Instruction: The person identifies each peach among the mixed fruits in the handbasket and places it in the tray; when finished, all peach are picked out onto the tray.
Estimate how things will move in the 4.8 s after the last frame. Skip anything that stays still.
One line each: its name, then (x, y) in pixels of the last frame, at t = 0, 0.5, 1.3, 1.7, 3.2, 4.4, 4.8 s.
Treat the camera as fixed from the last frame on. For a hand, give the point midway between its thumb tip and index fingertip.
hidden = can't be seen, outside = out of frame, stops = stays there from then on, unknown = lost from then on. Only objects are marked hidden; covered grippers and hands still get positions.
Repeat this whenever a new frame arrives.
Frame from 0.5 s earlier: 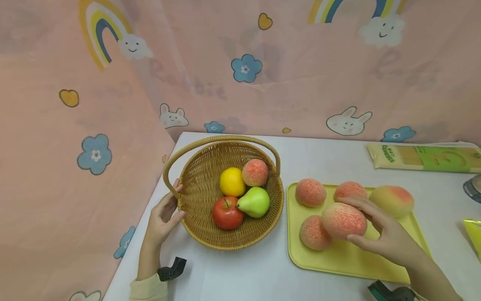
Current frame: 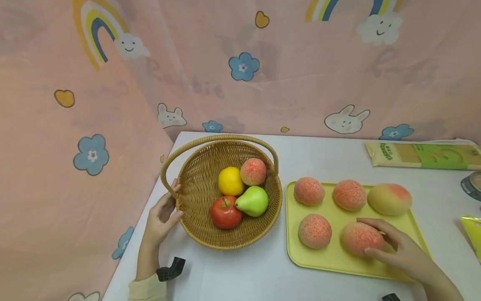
red speckled peach: (362, 240) (361, 240) (354, 245) stops
right hand: (366, 229) (364, 230) (355, 216) (313, 209) (250, 169) (250, 169) (247, 174)

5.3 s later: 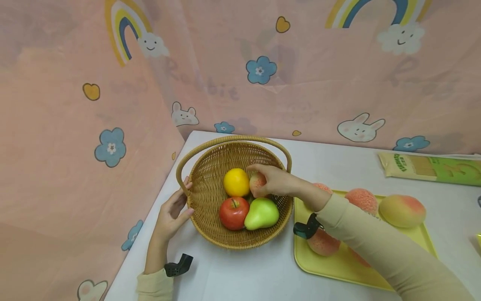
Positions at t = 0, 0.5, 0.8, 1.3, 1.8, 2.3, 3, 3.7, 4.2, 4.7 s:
pale yellow and pink peach: (259, 184) (258, 186) (258, 186) (254, 192) (254, 191) (254, 191) (253, 191) (250, 186) (248, 182) (253, 184)
right hand: (256, 181) (256, 182) (258, 185) (257, 191) (257, 190) (257, 191) (257, 191) (251, 183) (249, 176) (255, 179)

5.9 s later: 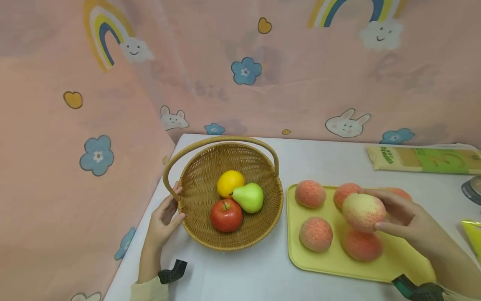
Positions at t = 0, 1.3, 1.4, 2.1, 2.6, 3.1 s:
pale yellow and pink peach: (364, 212) (410, 250) (411, 248) (415, 251) (419, 251) (424, 253)
right hand: (374, 206) (413, 237) (413, 235) (411, 235) (416, 231) unknown

